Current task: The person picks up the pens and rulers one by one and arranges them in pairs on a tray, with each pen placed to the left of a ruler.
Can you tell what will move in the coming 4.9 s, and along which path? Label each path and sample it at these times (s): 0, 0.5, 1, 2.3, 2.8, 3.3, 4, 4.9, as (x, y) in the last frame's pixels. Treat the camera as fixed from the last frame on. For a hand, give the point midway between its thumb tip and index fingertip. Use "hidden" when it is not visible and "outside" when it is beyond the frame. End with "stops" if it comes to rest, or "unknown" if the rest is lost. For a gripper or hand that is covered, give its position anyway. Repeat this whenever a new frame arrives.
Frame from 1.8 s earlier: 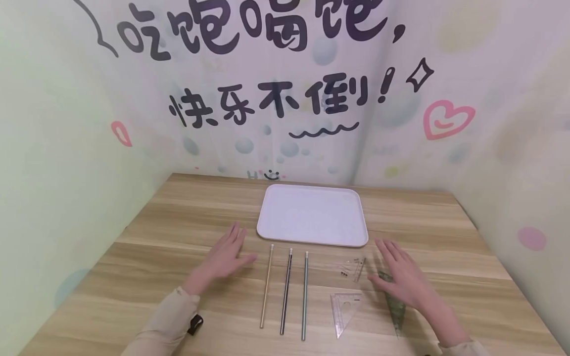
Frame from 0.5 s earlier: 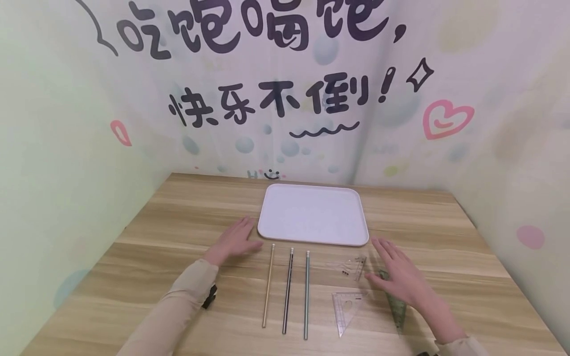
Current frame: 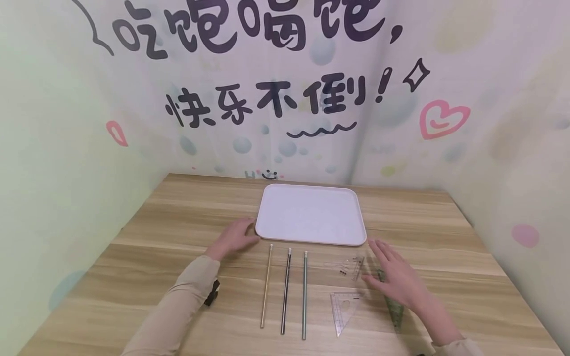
right hand: (365, 257) (363, 259) (360, 260) (326, 273) (314, 277) (300, 286) (283, 304) (266, 315)

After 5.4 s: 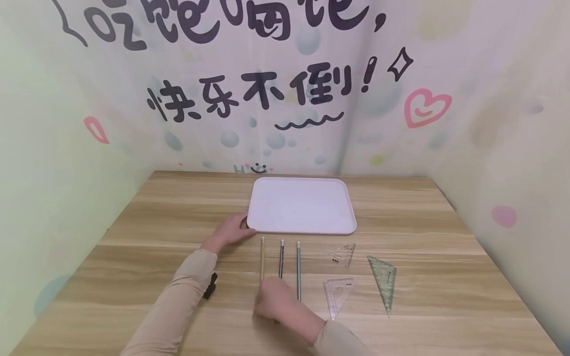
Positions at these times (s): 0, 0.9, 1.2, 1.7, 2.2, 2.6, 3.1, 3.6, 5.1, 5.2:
gold pencil: (262, 274) (257, 274) (262, 274) (274, 277) (287, 247) (281, 232) (273, 219) (271, 211) (263, 206) (262, 206)
right hand: (263, 309) (264, 307) (270, 305) (288, 303) (300, 274) (292, 257) (274, 244) (270, 238) (262, 227) (262, 226)

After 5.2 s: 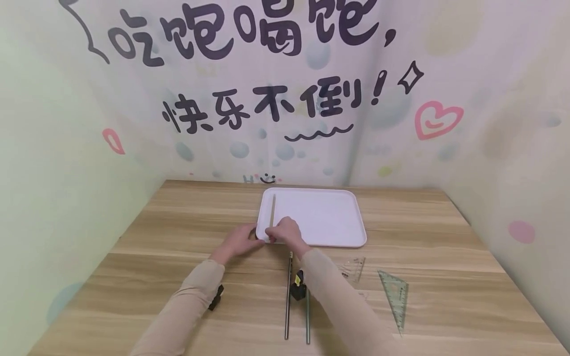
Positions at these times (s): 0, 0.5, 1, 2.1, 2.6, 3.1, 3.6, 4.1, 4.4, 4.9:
right hand: (271, 236) (270, 233) (269, 232) (269, 233) (272, 227) (271, 217) (266, 211) (273, 227) (282, 234) (306, 240)

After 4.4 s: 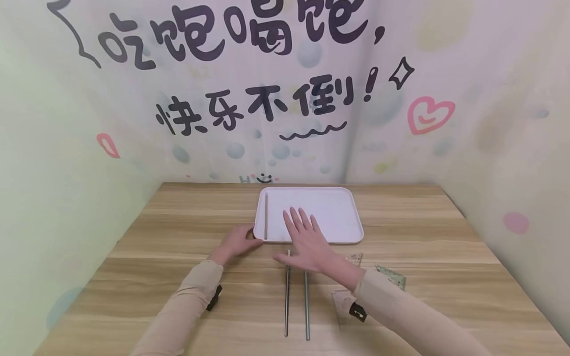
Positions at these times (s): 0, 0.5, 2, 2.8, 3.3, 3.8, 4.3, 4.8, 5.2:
small clear triangle ruler with black markings: (355, 259) (355, 259) (355, 259) (348, 262) stops
right hand: (278, 233) (302, 238) (344, 268) (348, 266) (344, 266) (345, 264) (347, 264) (349, 262) (350, 260)

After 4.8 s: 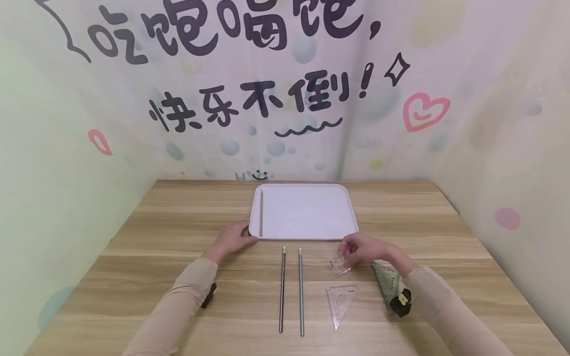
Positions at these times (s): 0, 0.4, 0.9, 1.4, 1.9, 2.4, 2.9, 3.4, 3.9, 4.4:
small clear triangle ruler with black markings: (339, 261) (339, 260) (337, 257) (338, 253) (332, 248) (326, 243) (319, 237) (310, 232) (306, 230) (295, 226)
right hand: (344, 259) (345, 257) (347, 255) (344, 251) (336, 244) (327, 237) (320, 231) (314, 226) (311, 224) (301, 222)

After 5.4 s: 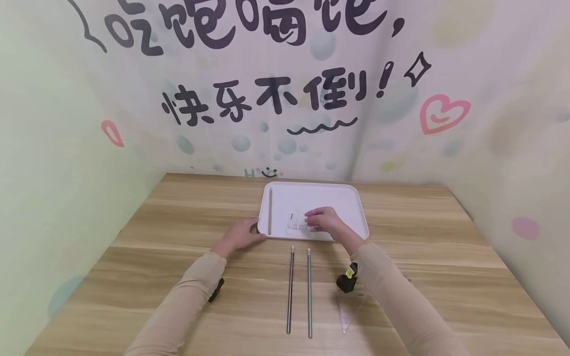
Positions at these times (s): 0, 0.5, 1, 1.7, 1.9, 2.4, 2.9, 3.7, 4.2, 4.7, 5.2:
small clear triangle ruler with black markings: (297, 222) (294, 218) (292, 213) (289, 211) (286, 211) stops
right hand: (304, 218) (300, 214) (298, 211) (295, 210) (292, 210) (289, 210) (290, 210) (291, 211) (291, 212) (293, 210) (295, 204)

